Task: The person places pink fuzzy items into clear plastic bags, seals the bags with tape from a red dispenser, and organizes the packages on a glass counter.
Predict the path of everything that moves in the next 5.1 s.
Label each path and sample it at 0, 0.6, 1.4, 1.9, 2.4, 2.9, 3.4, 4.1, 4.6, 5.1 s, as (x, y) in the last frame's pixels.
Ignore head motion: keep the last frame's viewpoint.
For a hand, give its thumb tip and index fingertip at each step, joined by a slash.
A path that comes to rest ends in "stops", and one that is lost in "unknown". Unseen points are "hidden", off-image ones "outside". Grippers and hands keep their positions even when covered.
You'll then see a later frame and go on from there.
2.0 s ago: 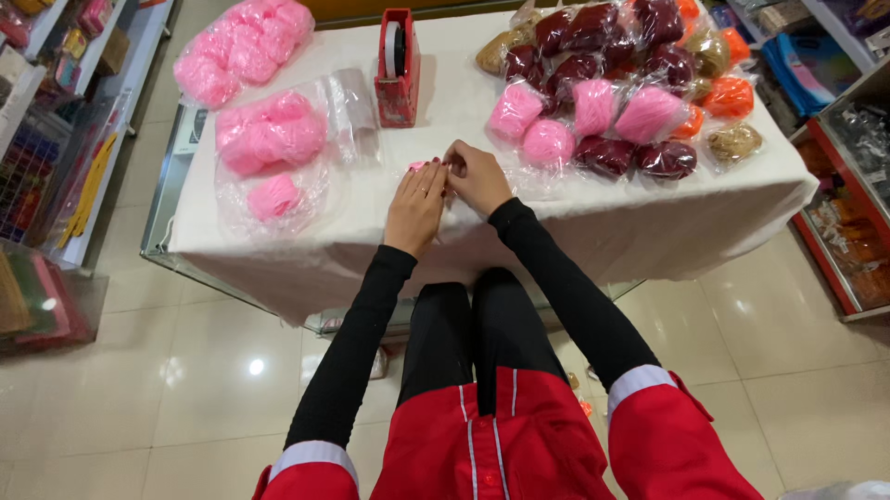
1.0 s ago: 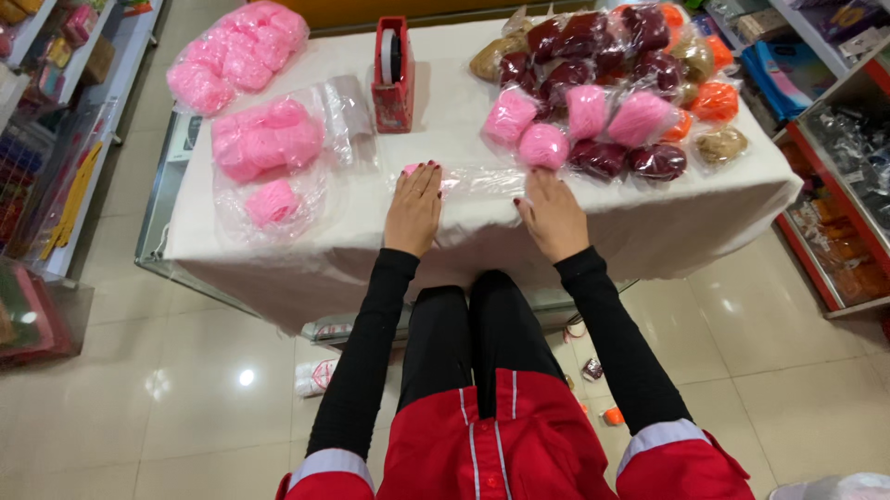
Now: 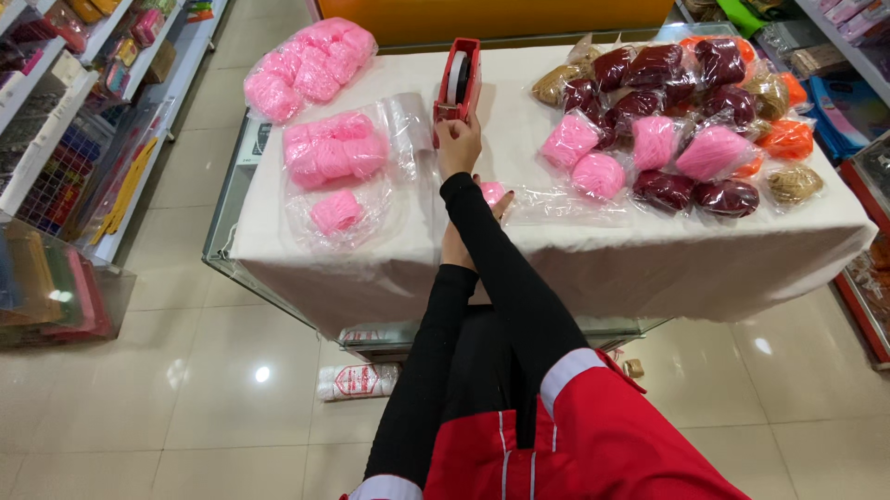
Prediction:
pink yarn ball in clear bag: (491, 197) (488, 196) (484, 195) (483, 197) (488, 195) (491, 200) (517, 186) (517, 169) (519, 163) (522, 163)
left hand: (491, 224)/(493, 210) (491, 231)/(486, 218) (500, 219)/(506, 202) (499, 221)/(506, 208) (502, 221)/(508, 209) (502, 223)/(513, 206) (523, 246)/(548, 225) (520, 299)/(550, 287) (511, 254)/(523, 242) (516, 227)/(512, 218)
right hand: (438, 124)/(440, 133) (459, 141)/(460, 144) (497, 184)/(479, 165) (487, 196)/(489, 172) (489, 185)/(506, 170) (478, 189)/(489, 176) (496, 181)/(481, 171) (522, 165)/(505, 154) (543, 244)/(534, 245) (539, 231)/(542, 210)

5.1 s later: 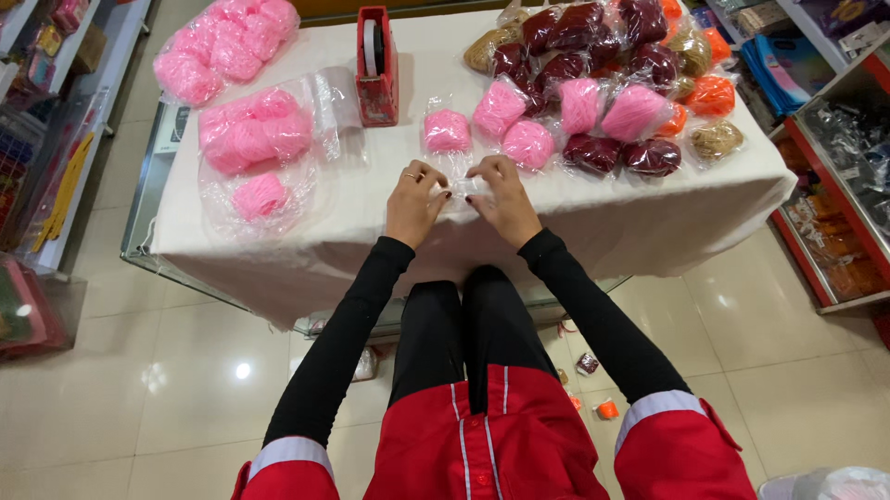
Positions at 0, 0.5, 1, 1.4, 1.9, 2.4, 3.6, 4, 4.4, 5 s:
pink yarn ball in clear bag: (446, 133) (447, 133) (448, 132) (447, 136) (440, 138) (448, 141) (456, 145) (450, 142) (457, 145) (462, 143)
left hand: (448, 201)/(442, 192) (457, 220)/(451, 203) (445, 209)/(448, 205) (444, 184)/(442, 169) (455, 184)/(450, 184) (451, 181)/(449, 188) (456, 194)/(456, 193) (456, 204)/(459, 195) (439, 195)/(445, 183) (447, 179)/(440, 169)
right hand: (470, 203)/(470, 181) (463, 229)/(461, 197) (460, 224)/(455, 189) (475, 181)/(466, 164) (482, 189)/(476, 183) (476, 177)/(470, 163) (486, 200)/(482, 183) (457, 176)/(453, 170) (466, 189)/(461, 186) (467, 190)/(465, 181)

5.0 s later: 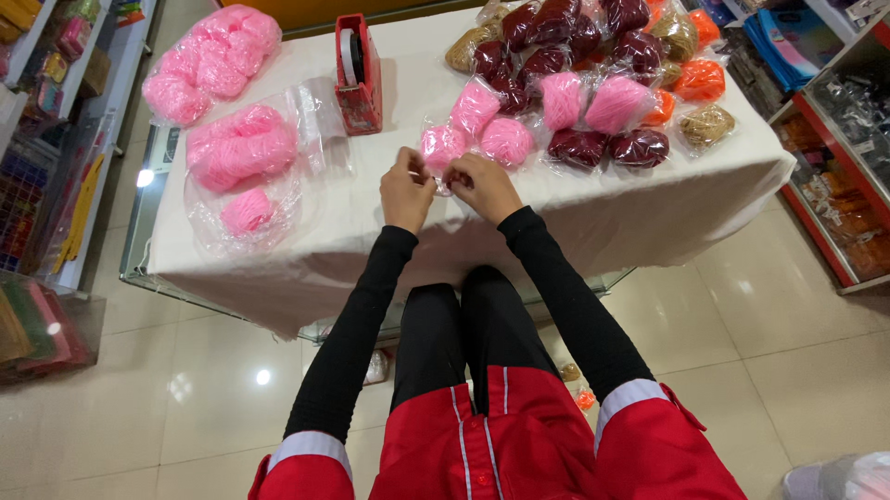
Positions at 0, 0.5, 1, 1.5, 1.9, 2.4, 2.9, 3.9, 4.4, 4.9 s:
pink yarn ball in clear bag: (442, 147) (448, 147) (438, 145) (431, 147) (434, 149) (427, 154) (422, 151) stops
left hand: (431, 184)/(423, 174) (438, 200)/(453, 187) (437, 194)/(439, 177) (435, 176)/(433, 168) (435, 179)/(428, 175) (438, 181)/(432, 174) (431, 170)/(417, 138) (432, 171)/(424, 158) (429, 178)/(420, 184) (426, 176)/(412, 167)
right hand: (452, 193)/(449, 185) (455, 192)/(458, 181) (452, 193)/(448, 186) (441, 170)/(439, 157) (448, 194)/(443, 175) (448, 172)/(449, 167) (441, 169)/(441, 159) (444, 180)/(448, 174) (442, 177)/(446, 164) (433, 179)/(433, 159)

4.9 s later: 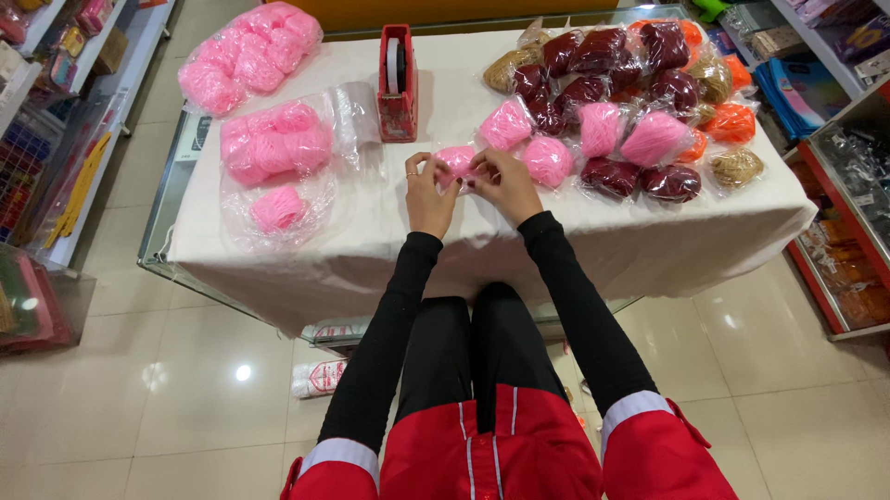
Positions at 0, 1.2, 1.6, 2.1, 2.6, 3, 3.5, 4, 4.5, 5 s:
pink yarn ball in clear bag: (455, 164) (466, 172) (476, 169) (473, 168) (469, 177) (467, 177) (468, 178) (478, 179) (550, 103) (563, 102)
left hand: (459, 189)/(448, 179) (466, 193)/(460, 186) (452, 197)/(452, 201) (430, 259)/(436, 246) (468, 197)/(476, 175) (469, 198)/(468, 182) (472, 198)/(472, 176) (459, 182)/(474, 163) (461, 177)/(457, 163) (462, 186)/(466, 181)
right hand: (468, 193)/(470, 174) (447, 117)/(451, 114) (381, 79)/(388, 91) (384, 117)/(390, 123) (440, 135)/(432, 142) (491, 168)/(463, 173) (474, 189)/(463, 149) (480, 204)/(467, 161) (559, 111)/(577, 87) (518, 140)/(518, 123)

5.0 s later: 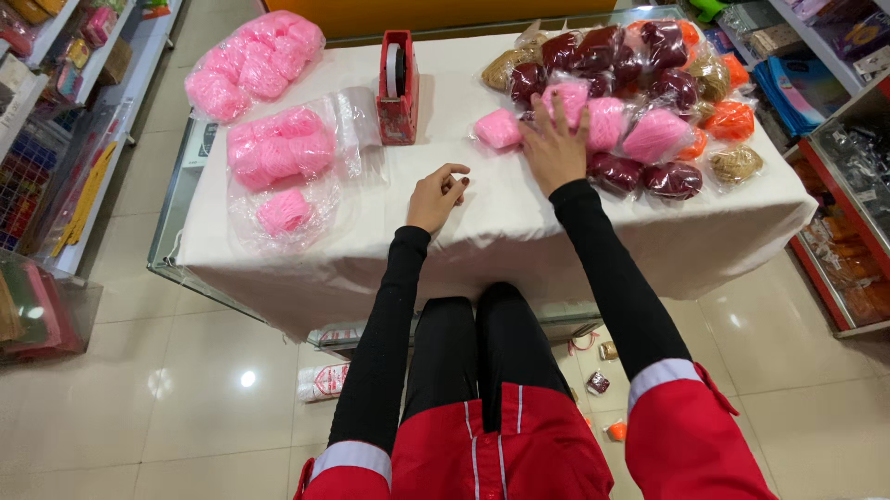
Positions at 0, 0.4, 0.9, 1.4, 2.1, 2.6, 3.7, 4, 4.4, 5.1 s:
pink yarn ball: (282, 211) (282, 211) (282, 211) (282, 211) (282, 211) (282, 211) (282, 211) (295, 200) (312, 187) (489, 230)
small clear plastic bag: hidden hidden (364, 142) (363, 138) (374, 140) (388, 153) (508, 186) (484, 189) (486, 196) (515, 188)
open clear pack of pink yarn balls: (281, 157) (281, 157) (281, 157) (281, 157) (281, 157) (281, 157) (281, 157) (281, 157) (284, 164) (287, 176)
left hand: (466, 187)/(470, 183) (407, 182)/(401, 175) (374, 200)/(358, 194) (397, 182)/(373, 169) (387, 173)/(378, 166) (371, 157)/(365, 161) (392, 148)/(370, 137) (290, 198)/(290, 191) (327, 215)/(290, 185) (500, 254)/(493, 231)
right hand: (520, 141)/(520, 124) (473, 163)/(475, 147) (388, 176)/(377, 152) (398, 175)/(394, 169) (419, 159)/(409, 169) (431, 167)/(434, 165) (588, 203)/(575, 191) (555, 204)/(550, 198) (554, 205)/(549, 198) (529, 178)/(519, 157)

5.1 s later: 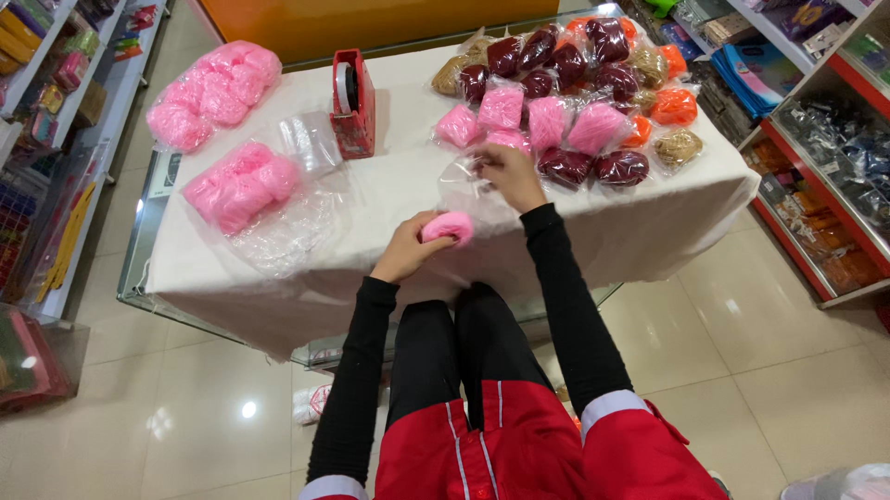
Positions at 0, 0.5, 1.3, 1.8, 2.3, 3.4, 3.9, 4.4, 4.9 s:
pink yarn ball: (448, 229) (432, 196) (428, 175) (409, 164) (371, 182) (373, 233) (401, 227) stops
small clear plastic bag: (470, 187) (421, 212) (430, 211) (439, 208) (419, 133) (385, 172) (423, 198) (423, 165) (407, 171)
left hand: (458, 251)/(452, 230) (445, 215)/(426, 191) (433, 190)/(430, 181) (420, 176)/(413, 172) (377, 189)/(377, 184) (382, 235)/(374, 229) (407, 229)/(406, 219) (416, 231)/(414, 228) (406, 234)/(404, 229)
right hand: (481, 177)/(470, 158) (485, 176)/(478, 173) (474, 201)/(485, 187) (493, 205)/(506, 185) (477, 114)/(433, 86) (418, 221)/(422, 216) (422, 208)/(429, 208) (426, 218)/(443, 210) (432, 214)/(440, 214)

